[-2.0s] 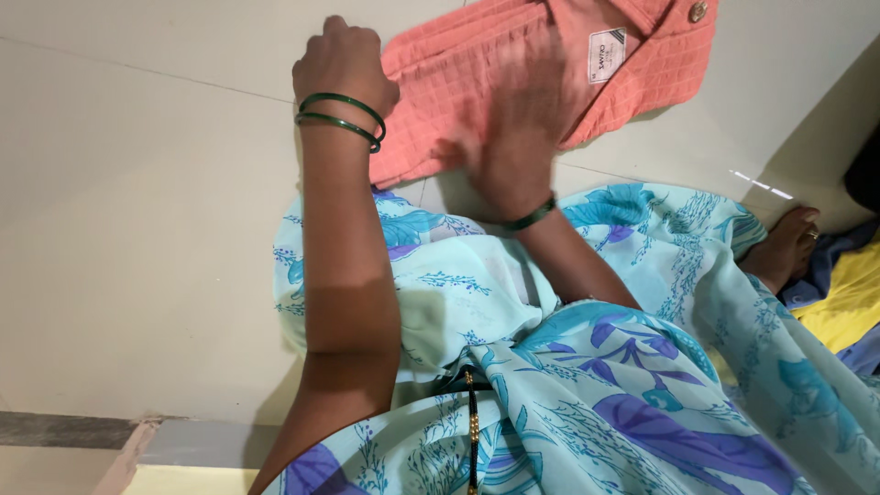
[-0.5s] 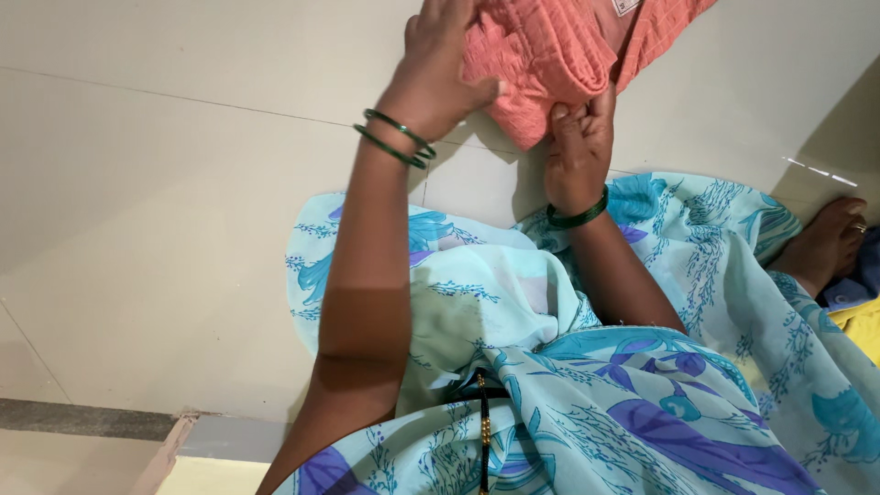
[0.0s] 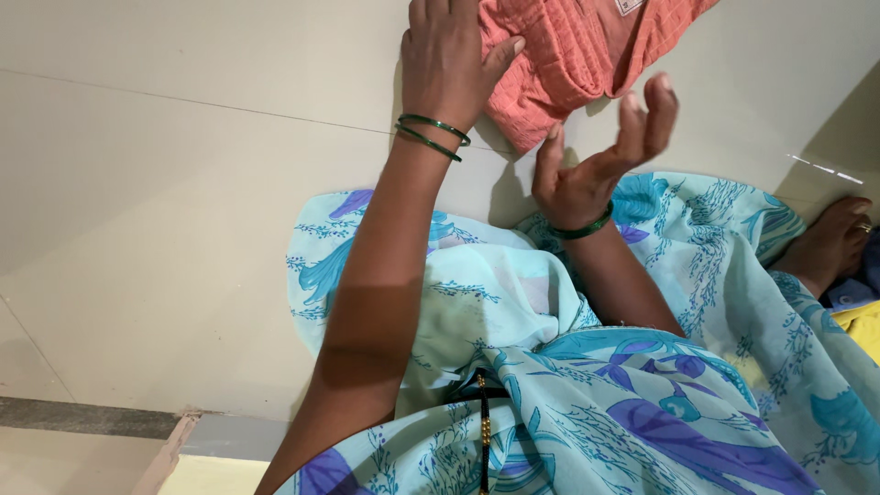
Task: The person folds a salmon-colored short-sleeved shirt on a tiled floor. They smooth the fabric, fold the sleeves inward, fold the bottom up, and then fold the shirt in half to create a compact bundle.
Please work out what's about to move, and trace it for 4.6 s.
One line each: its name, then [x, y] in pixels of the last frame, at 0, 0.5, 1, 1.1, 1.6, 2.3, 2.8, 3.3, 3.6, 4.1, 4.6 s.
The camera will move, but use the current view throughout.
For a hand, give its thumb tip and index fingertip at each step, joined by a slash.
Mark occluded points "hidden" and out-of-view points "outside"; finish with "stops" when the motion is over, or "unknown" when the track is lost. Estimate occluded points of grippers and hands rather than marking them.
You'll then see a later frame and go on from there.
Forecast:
salmon-colored buttoned shirt: [577, 52] [582, 50] [538, 70] [536, 72] [534, 76] [540, 78] [547, 81] [548, 80] [554, 81] stops
left hand: [518, 42]/outside [519, 47]/[512, 17] [468, 66]/[476, 59] [469, 68]/[476, 60] [466, 80]/[475, 45] [475, 59]/[467, 26] [511, 57]/[482, 35] [514, 47]/[476, 24] [520, 45]/[461, 4] [487, 67]/[393, 44] [495, 90]/[423, 35]
right hand: [560, 126]/[640, 94] [502, 125]/[536, 51] [574, 124]/[626, 59] [579, 96]/[650, 26] [511, 104]/[548, 29] [499, 136]/[524, 122] [505, 143]/[523, 140] [497, 148]/[504, 125] [477, 175]/[466, 134] [466, 176]/[488, 98] [475, 170]/[496, 97]

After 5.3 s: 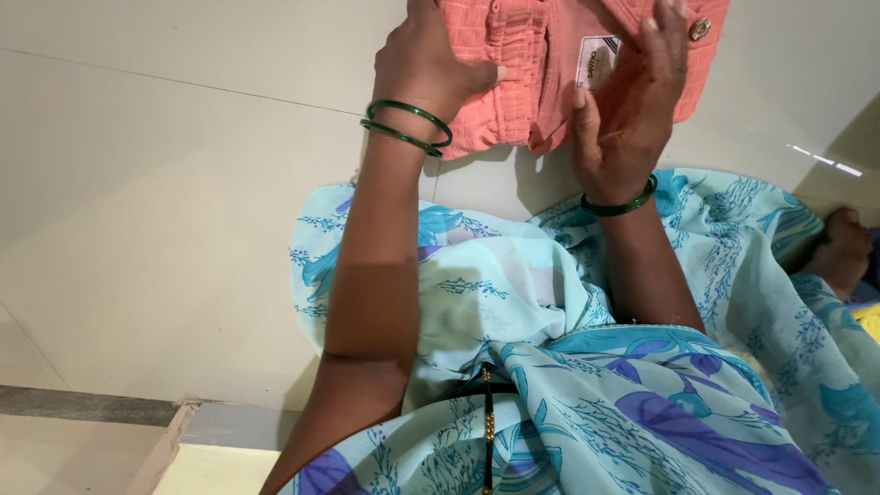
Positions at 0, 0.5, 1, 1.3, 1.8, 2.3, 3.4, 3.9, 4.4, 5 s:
salmon-colored buttoned shirt: [561, 71] [563, 71] [576, 75] [562, 73] [561, 64] [563, 64] [604, 63] [607, 60] [616, 71] [570, 84]
left hand: [497, 74]/[435, 17] [496, 75]/[442, 17] [545, 103]/[553, 11] [501, 65]/[481, 5] [474, 44]/[444, 3] [474, 47]/[444, 4] [441, 47]/[405, 12] [443, 42]/[408, 16] [509, 90]/[477, 29] [526, 90]/[502, 25]
right hand: [580, 92]/[650, 23] [615, 71]/outside [611, 80]/outside [606, 83]/outside [525, 142]/[591, 21] [547, 111]/[598, 24] [855, 63]/[854, 60] [567, 124]/[650, 86] [507, 130]/[531, 90] [594, 121]/[598, 76]

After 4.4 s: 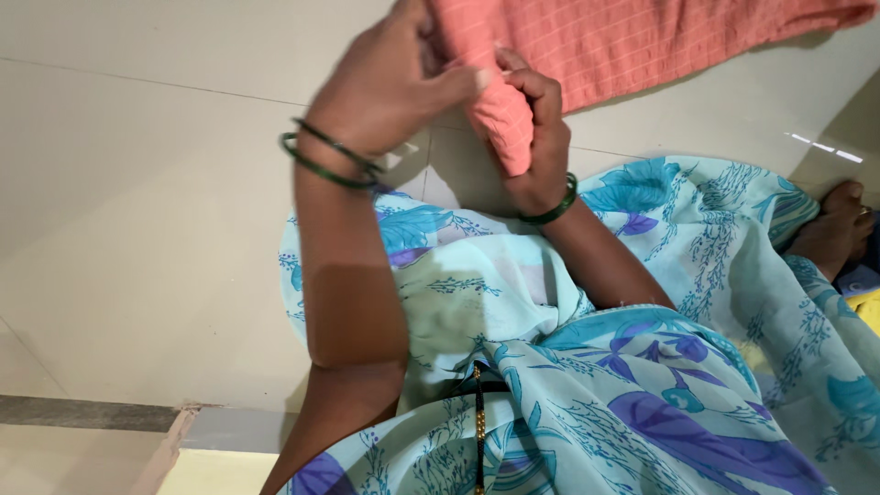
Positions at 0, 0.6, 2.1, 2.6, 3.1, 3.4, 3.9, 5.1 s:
salmon-colored buttoned shirt: [591, 55] [549, 72] [541, 62] [560, 50] [564, 46] [572, 42] [574, 53] [572, 61]
left hand: [482, 81]/[447, 20] [502, 80]/[475, 15] unknown
right hand: [487, 121]/[509, 79] [576, 108]/[578, 62] [591, 82]/[580, 23] [583, 112]/[599, 51] [632, 28]/[590, 46] [629, 45]/[622, 2] [607, 81]/[694, 27] [508, 106]/[562, 39]

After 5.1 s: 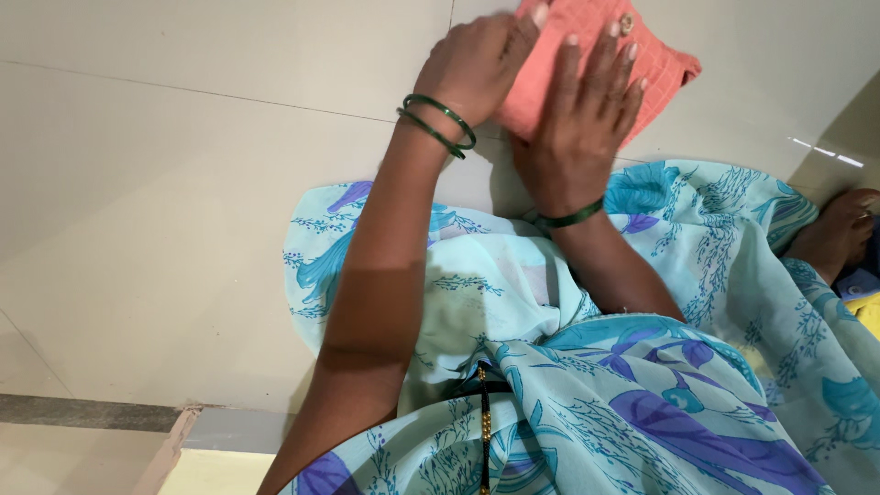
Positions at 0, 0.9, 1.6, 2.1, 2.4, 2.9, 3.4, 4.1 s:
salmon-colored buttoned shirt: [588, 71] [591, 51] [574, 53] [565, 62] [558, 70] [558, 72] [564, 75] [569, 73]
left hand: [536, 18]/[513, 45] [554, 44]/outside [530, 75]/outside [539, 28]/outside outside/[471, 6] outside/[457, 3] outside outside
right hand: [523, 113]/[580, 50] [613, 84]/[577, 58] [579, 80]/[609, 51] [562, 86]/[579, 73] [563, 87]/[583, 58] [573, 78]/[622, 7] [575, 80]/[630, 9] [583, 77]/[633, 9]

